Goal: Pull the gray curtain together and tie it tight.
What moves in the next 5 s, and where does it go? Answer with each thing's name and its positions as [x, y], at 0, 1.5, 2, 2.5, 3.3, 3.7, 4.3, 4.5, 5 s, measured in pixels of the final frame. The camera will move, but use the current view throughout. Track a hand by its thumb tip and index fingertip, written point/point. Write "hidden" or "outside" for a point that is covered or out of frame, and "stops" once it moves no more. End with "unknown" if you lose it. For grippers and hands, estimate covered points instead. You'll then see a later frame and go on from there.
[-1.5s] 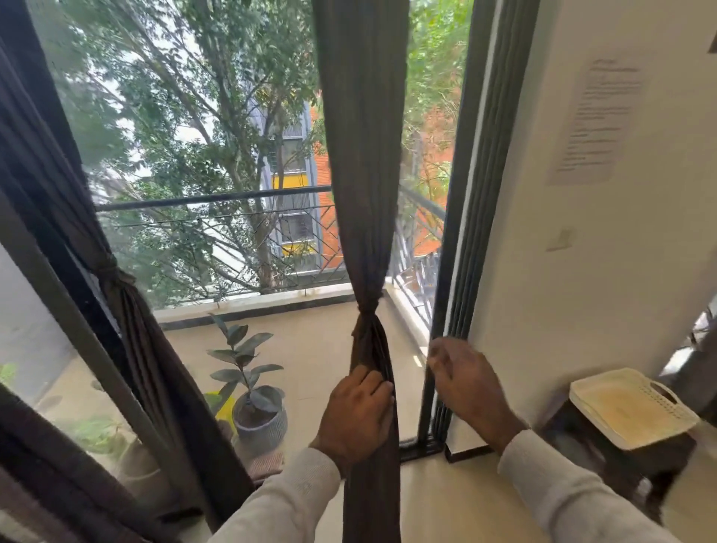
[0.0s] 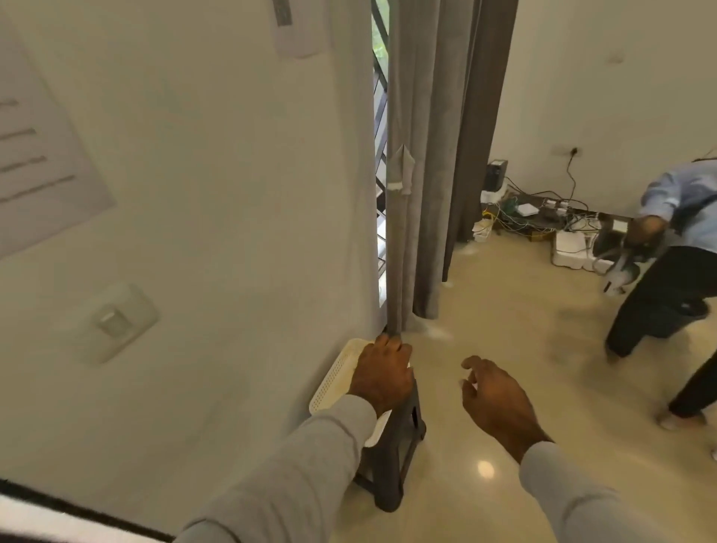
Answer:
light gray curtain: [426, 146] [426, 146] [426, 146] outside outside outside outside outside outside
left hand: [412, 367]/[406, 352] outside outside outside outside outside outside outside outside
right hand: [466, 383]/[464, 368] outside outside outside outside outside outside outside outside

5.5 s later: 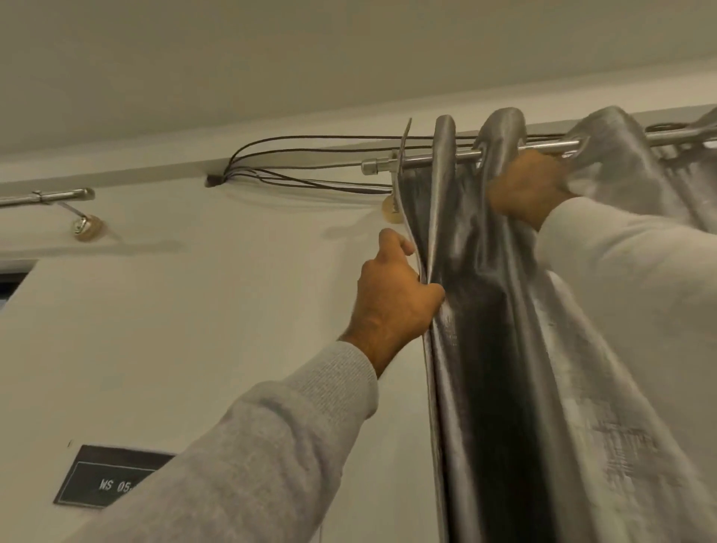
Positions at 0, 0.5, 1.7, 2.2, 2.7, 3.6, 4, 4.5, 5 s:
light gray curtain: [515, 347] [539, 358] [532, 355] [527, 365] [513, 360] [498, 402] [492, 373] [493, 428] [472, 524]
left hand: [437, 284]/[412, 248] [452, 289]/[462, 260] [492, 289]/[494, 255] [481, 297]/[502, 280] [472, 294]/[477, 289] [489, 328]/[476, 318] [498, 327]/[484, 304] [499, 376]/[469, 361] [493, 461]/[491, 461]
right hand: [495, 185]/[506, 184] [459, 221]/[471, 219] [472, 200]/[471, 207] [462, 192]/[464, 190] [508, 193]/[512, 194] [434, 219]/[456, 221] [458, 161]/[473, 184] [450, 251]/[454, 245] [472, 359]/[463, 346]

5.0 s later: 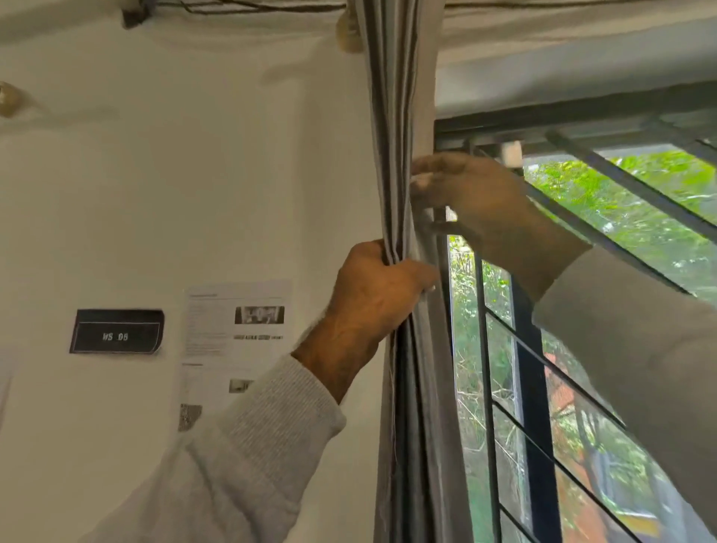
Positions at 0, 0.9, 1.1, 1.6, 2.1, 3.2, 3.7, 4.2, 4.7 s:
light gray curtain: [417, 336] [423, 486] [422, 502] outside outside outside outside outside outside
left hand: [427, 277]/[423, 275] outside outside outside outside outside outside outside outside
right hand: [417, 186]/[407, 172] outside outside outside outside outside outside outside outside

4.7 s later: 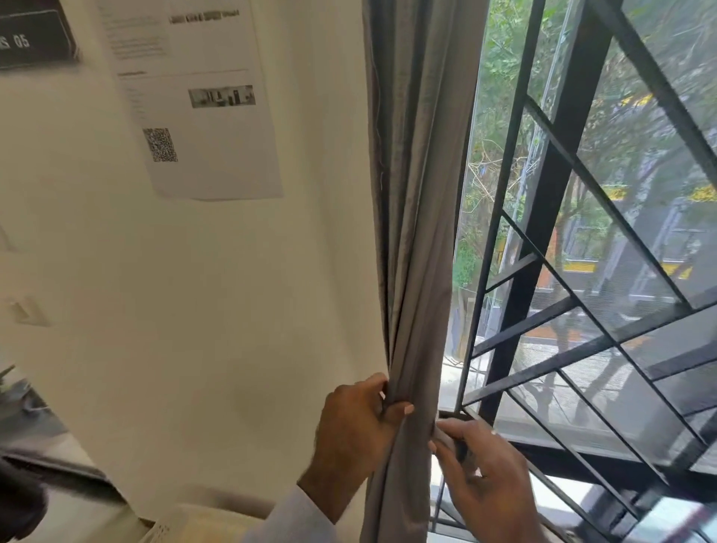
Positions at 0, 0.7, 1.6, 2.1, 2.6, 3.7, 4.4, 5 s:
light gray curtain: [417, 280] [433, 281] [414, 265] [436, 267] [451, 279] [461, 299] [427, 324] [414, 337]
left hand: [417, 398]/[391, 394] [410, 427]/[422, 423] [453, 382]/[445, 360] [460, 414]/[449, 393] [463, 451]/[453, 412] [448, 512]/[447, 472] [416, 484]/[411, 465] [404, 500]/[409, 482]
right hand: [432, 447]/[433, 434] [450, 427]/[444, 423] [489, 435]/[478, 435] [493, 399]/[493, 408] [485, 424]/[490, 429] [475, 444]/[481, 424] [454, 472]/[463, 439] [427, 454]/[430, 428]

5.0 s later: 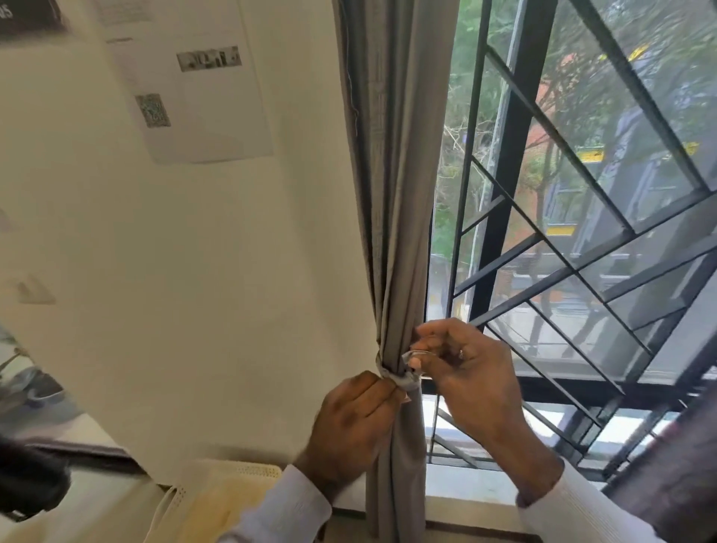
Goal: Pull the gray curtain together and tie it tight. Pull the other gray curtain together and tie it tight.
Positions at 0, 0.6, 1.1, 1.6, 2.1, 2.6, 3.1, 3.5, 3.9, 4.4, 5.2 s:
light gray curtain: [400, 263] [401, 292] [402, 292] hidden hidden hidden hidden hidden hidden hidden hidden
dark gray-brown curtain: [672, 465] [672, 465] [672, 465] [672, 465] [672, 465] [672, 465] outside hidden hidden outside hidden
left hand: [400, 400]/[403, 385] [383, 409]/[389, 389] [384, 437]/[384, 417] [455, 441]/[445, 435] outside outside unknown
right hand: [416, 356]/[417, 334] [404, 362]/[402, 347] [414, 353]/[420, 336] [486, 377]/[492, 369] outside outside unknown

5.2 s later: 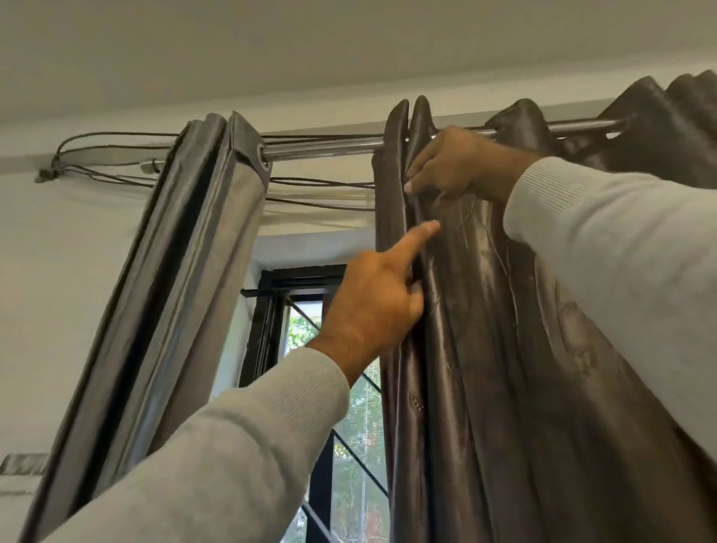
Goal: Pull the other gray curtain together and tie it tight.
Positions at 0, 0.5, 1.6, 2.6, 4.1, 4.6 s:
dark gray-brown curtain: [504, 336] [556, 325] [511, 351] [461, 351] outside outside
left hand: [420, 280]/[435, 232] [418, 284]/[437, 274] [452, 276]/[441, 295] [446, 309]/[442, 302] outside outside
right hand: [408, 188]/[408, 182] [549, 192]/[563, 179] [439, 190]/[448, 190] [425, 183]/[424, 200] outside outside

